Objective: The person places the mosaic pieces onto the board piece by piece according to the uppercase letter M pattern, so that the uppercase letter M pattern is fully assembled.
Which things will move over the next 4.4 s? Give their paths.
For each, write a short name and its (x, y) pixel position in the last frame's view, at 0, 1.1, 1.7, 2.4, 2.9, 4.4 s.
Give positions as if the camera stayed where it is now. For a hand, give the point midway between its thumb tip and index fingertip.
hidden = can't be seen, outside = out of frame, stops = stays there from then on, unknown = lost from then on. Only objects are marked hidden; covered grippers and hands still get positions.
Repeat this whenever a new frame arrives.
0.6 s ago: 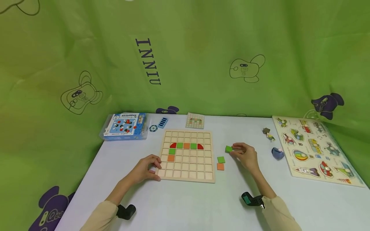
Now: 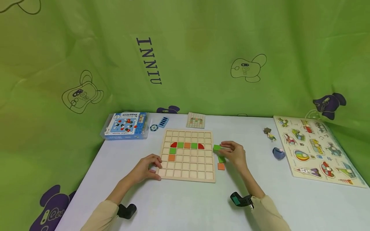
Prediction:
green square mosaic tile: (217, 148) (188, 151) stops
green square mosaic tile: (221, 159) (221, 159) (222, 157) (222, 154) (219, 147) (201, 152)
right hand: (220, 148) (190, 151) (211, 152) (226, 154) (224, 147) (223, 165)

